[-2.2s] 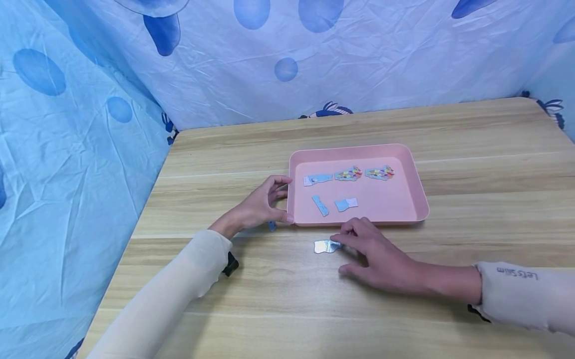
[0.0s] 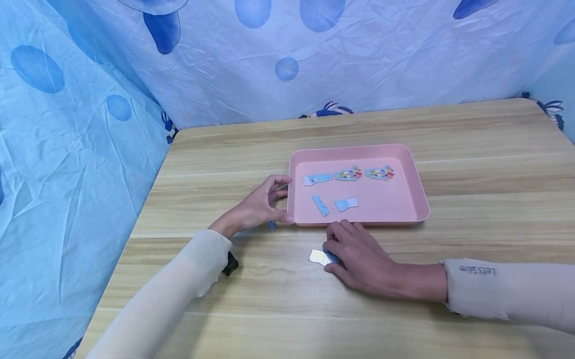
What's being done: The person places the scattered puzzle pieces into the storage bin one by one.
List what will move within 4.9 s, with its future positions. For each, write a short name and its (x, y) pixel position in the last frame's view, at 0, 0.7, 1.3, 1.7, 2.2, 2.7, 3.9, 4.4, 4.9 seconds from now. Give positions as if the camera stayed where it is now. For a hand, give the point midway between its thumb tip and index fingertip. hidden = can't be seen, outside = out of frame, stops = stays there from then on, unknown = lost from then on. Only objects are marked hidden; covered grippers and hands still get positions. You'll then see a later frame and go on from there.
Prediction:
long light blue puzzle piece: (322, 258) (323, 267) (325, 270) (326, 263) (333, 248) (345, 213) (373, 194) (375, 199) (374, 200)
right hand: (321, 265) (326, 269) (329, 272) (329, 266) (335, 254) (347, 220) (377, 197) (377, 202) (378, 202)

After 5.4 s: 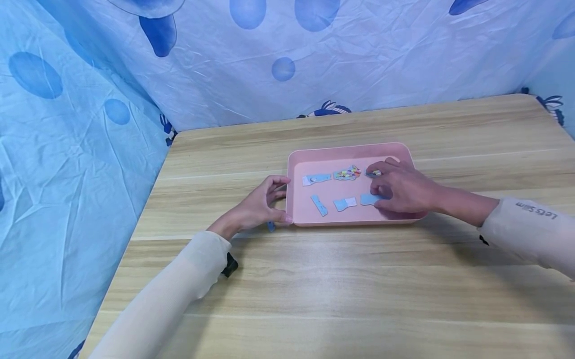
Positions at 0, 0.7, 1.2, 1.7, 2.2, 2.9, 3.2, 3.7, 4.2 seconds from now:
right hand: (373, 202) (375, 185) (390, 173) (405, 167) (417, 167) (417, 181) stops

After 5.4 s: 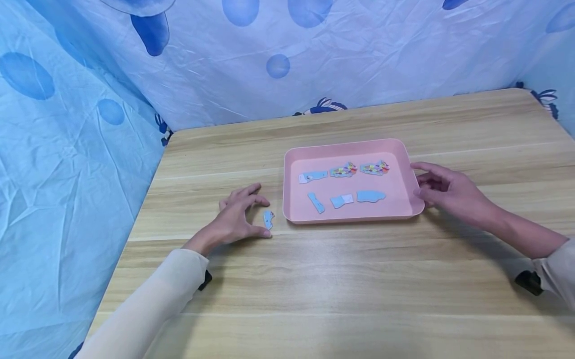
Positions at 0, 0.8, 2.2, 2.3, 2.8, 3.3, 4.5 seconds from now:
small light blue puzzle piece: (268, 219) (267, 219) (281, 204) (284, 204) (309, 200) (318, 192) (324, 190)
left hand: (264, 220) (265, 225) (277, 210) (281, 209) (306, 206) (316, 198) (324, 195)

